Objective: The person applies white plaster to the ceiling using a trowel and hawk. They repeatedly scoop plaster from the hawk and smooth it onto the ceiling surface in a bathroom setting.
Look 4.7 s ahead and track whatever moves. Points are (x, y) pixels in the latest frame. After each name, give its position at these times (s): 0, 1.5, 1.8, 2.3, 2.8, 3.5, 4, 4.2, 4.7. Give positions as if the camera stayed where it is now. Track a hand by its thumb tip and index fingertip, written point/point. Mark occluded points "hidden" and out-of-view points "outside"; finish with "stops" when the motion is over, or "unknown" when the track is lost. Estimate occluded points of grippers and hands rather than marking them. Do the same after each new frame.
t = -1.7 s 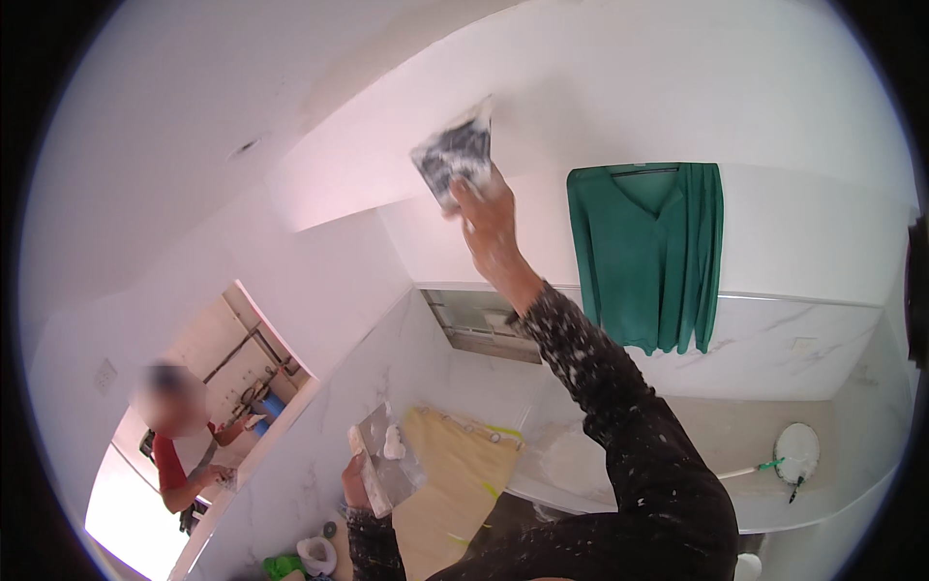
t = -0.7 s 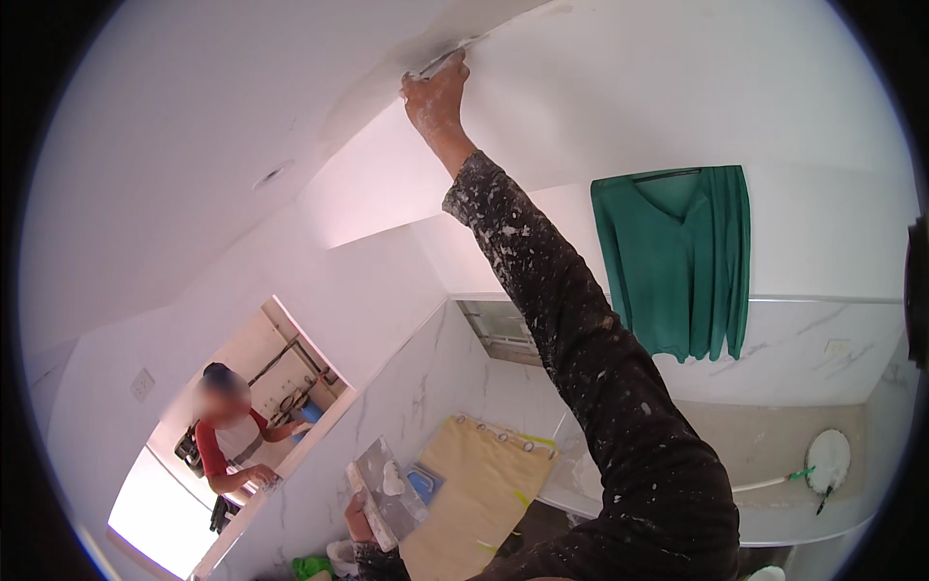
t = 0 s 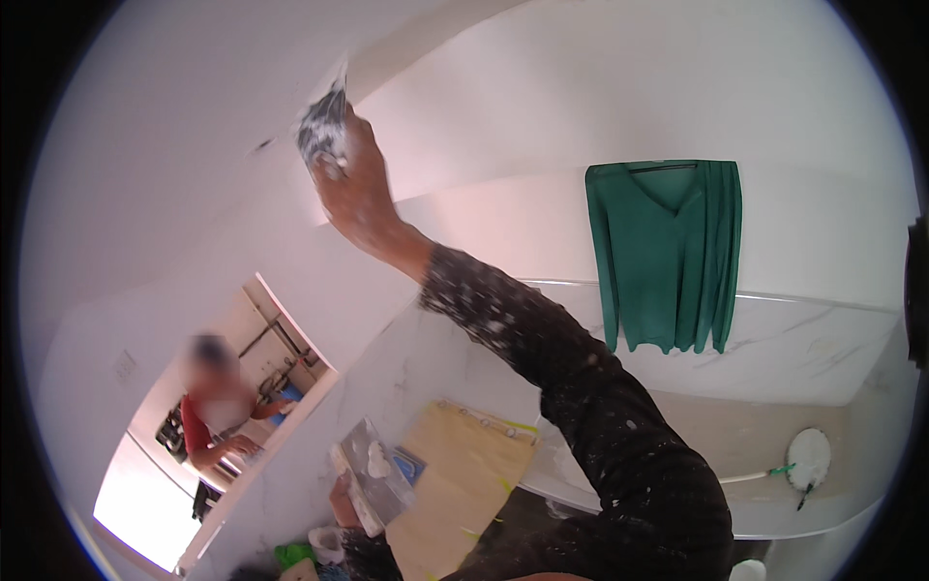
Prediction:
small metal putty scraper: (325, 125) (458, 138) (451, 76) (452, 50) (381, 99) (342, 97) (464, 60) (424, 54) (399, 123)
wide plastering blade with wooden grip (hawk): (373, 475) (355, 466) (349, 469) (344, 476) stops
left hand: (345, 473)/(358, 454) (323, 466)/(334, 447) (317, 470)/(325, 448) (315, 480)/(321, 458) stops
right hand: (318, 163)/(345, 110) (452, 154)/(454, 137) (421, 81)/(460, 64) (418, 64)/(456, 54) (360, 120)/(403, 79) (321, 108)/(343, 85) (444, 65)/(452, 56) (401, 66)/(417, 50) (379, 136)/(392, 119)

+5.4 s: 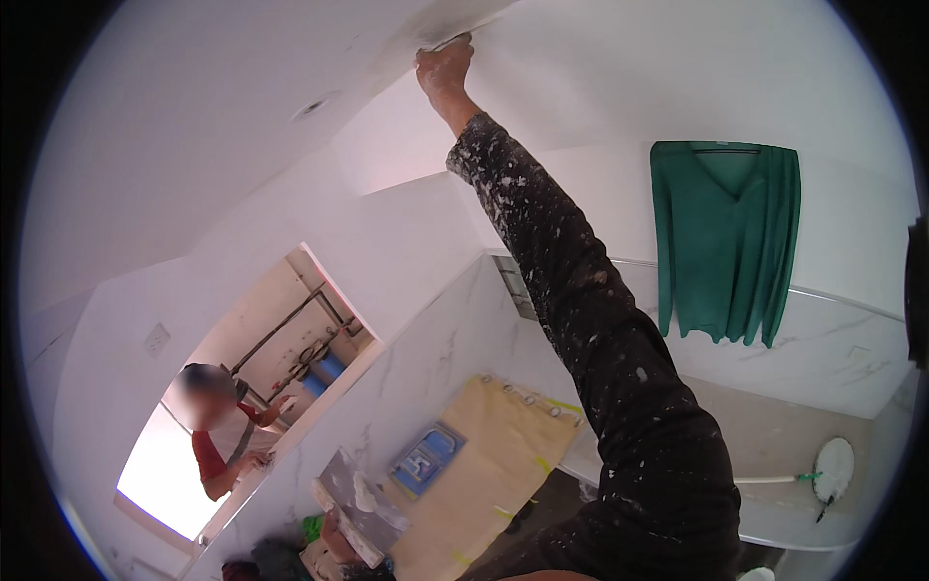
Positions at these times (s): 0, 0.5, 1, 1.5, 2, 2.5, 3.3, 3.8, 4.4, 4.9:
small metal putty scraper: (449, 42) (340, 87) (397, 80) (399, 46) outside (413, 73) (381, 64) (420, 21) outside (507, 345)
wide plastering blade with wooden grip (hawk): (359, 504) (360, 505) (363, 501) (367, 496) (371, 491) (391, 488) (366, 560) (364, 544) (383, 489) (493, 420)
right hand: (422, 47)/(442, 32) (326, 91)/(351, 68) (404, 87)/(412, 82) (409, 45)/(409, 43) outside (434, 59)/(426, 62) (408, 47)/(395, 50) (441, 12)/(434, 9) outside (563, 356)/(515, 347)

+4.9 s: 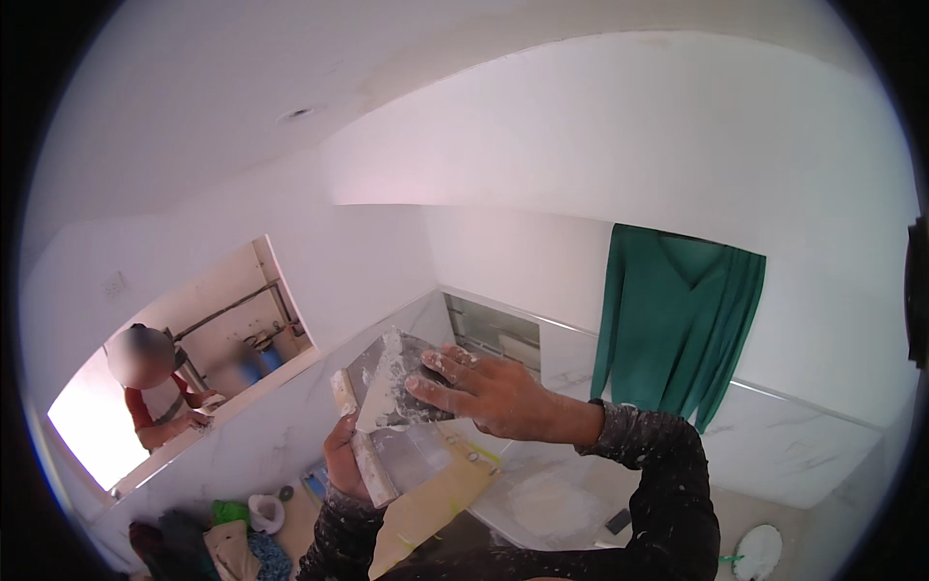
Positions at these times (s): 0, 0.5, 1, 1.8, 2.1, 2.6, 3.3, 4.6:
small metal putty scraper: (406, 383) (487, 378) (462, 390) (507, 288) (565, 120) (558, 76) (470, 59) (442, 381)
wide plastering blade with wooden grip (hawk): (386, 443) (381, 411) (402, 420) (360, 394) (339, 391) (328, 397) (326, 399) (356, 378)
left hand: (355, 417)/(388, 387) (349, 407)/(377, 388) (373, 388)/(391, 390) (329, 381)/(351, 369) (312, 378)/(331, 366) (301, 384)/(319, 370) (297, 387)/(314, 370) (317, 370)/(328, 362)
right hand: (454, 404)/(411, 387) (533, 392)/(505, 370) (513, 403)/(462, 406) (517, 315)/(528, 296) (549, 129)/(565, 115) (549, 64)/(555, 61) (433, 93)/(442, 66) (477, 387)/(441, 396)

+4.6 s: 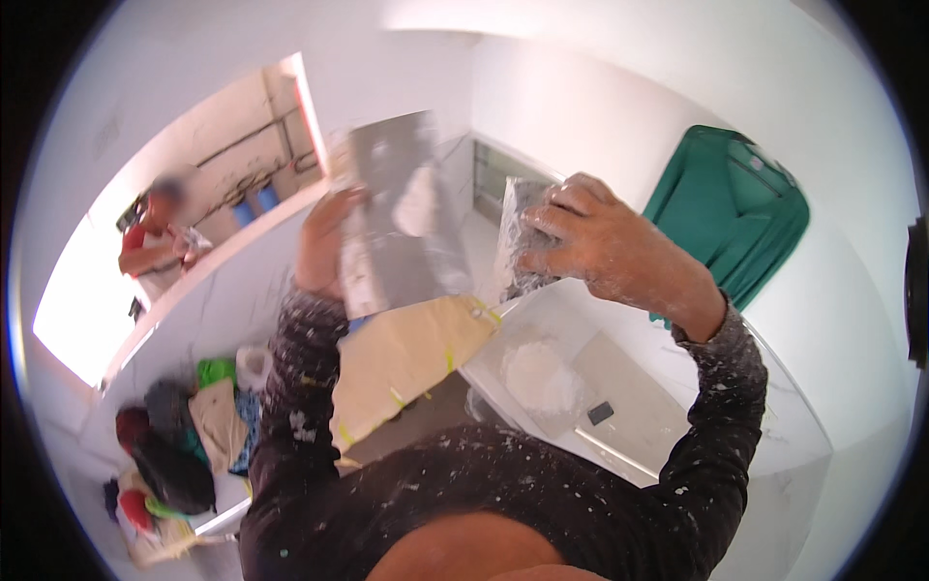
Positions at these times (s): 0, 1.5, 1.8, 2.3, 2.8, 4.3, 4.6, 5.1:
small metal putty scraper: (531, 237) outside outside (742, 7) outside (486, 209) (586, 141) (755, 6)
wide plastering blade with wooden grip (hawk): (399, 215) (350, 223) (350, 223) (341, 228) (340, 230) (395, 249) (380, 216) (371, 217)
left hand: (350, 200)/(364, 190) (308, 206)/(328, 191) (308, 206)/(329, 193) (306, 213)/(324, 198) (301, 215)/(319, 207) (364, 212)/(379, 215) (346, 197)/(370, 194) (339, 196)/(367, 175)
right hand: (572, 254)/(527, 255) outside outside outside outside (548, 229)/(493, 231) (620, 165)/(603, 130) outside

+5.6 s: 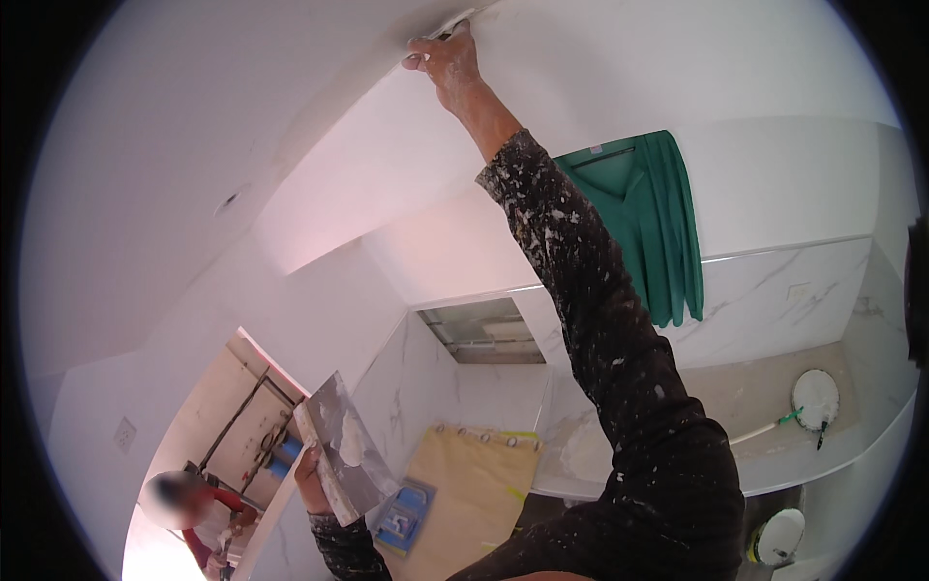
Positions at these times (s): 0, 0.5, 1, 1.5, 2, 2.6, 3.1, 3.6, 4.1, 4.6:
small metal putty scraper: (444, 31) (337, 86) (497, 46) (487, 36) (372, 108) (383, 405) (485, 344) (465, 334) (531, 96) (527, 34)
wide plastering blade with wooden grip (hawk): (345, 447) (345, 449) (343, 457) (345, 484) (333, 506) (382, 445) (367, 364) (412, 359) (412, 365) (394, 444)
left hand: (315, 448)/(325, 422) (315, 452)/(323, 424) (316, 456)/(323, 436) (320, 483)/(327, 467) (323, 509)/(325, 500) (359, 428)/(375, 403) (376, 409)/(359, 389) (406, 385)/(404, 378) (413, 385)/(389, 365) (395, 467)/(380, 445)
right hand: (408, 40)/(428, 20) (314, 110)/(362, 62) (480, 72)/(498, 47) (467, 44)/(499, 19) (359, 130)/(382, 100) (418, 400)/(375, 411) (517, 342)/(504, 335) (498, 345)/(488, 317) (521, 103)/(522, 97) (505, 35)/(512, 31)

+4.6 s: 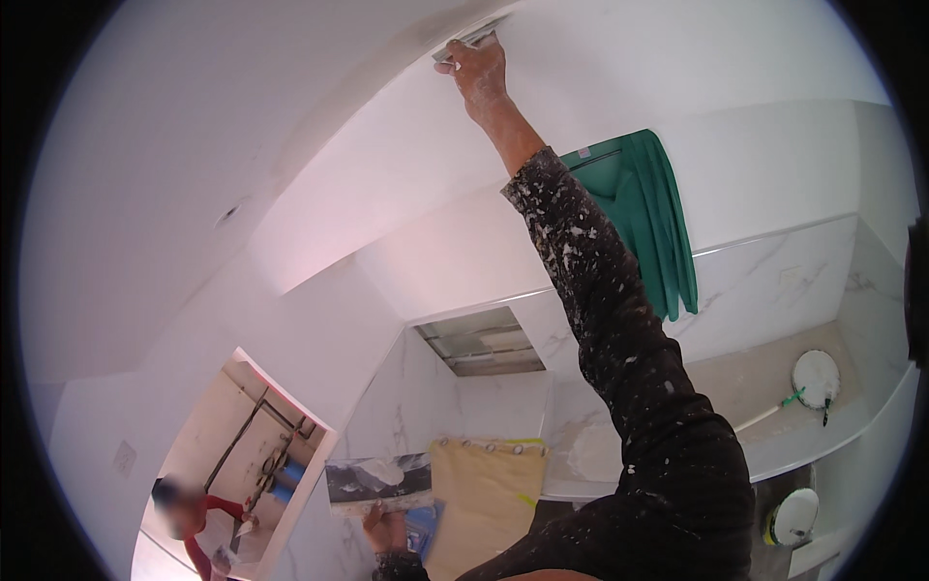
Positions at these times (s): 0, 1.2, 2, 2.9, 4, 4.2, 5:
small metal putty scraper: (472, 38) (466, 49) (443, 24) (386, 433) (431, 115) (429, 58) (429, 8)
wide plastering blade with wooden grip (hawk): (379, 482) (361, 521) (363, 524) (376, 466) (364, 445) (360, 449) (354, 470)
left hand: (381, 505)/(365, 483) (362, 541)/(363, 527) (364, 546)/(369, 533) (367, 492)/(370, 464) (378, 459)/(367, 446) (372, 463)/(363, 453) (365, 482)/(351, 469)
right hand: (446, 42)/(456, 37) (435, 64)/(449, 45) (403, 35)/(434, 12) (425, 399)/(375, 417) (440, 144)/(430, 128) (409, 72)/(423, 47) (387, 30)/(421, 5)

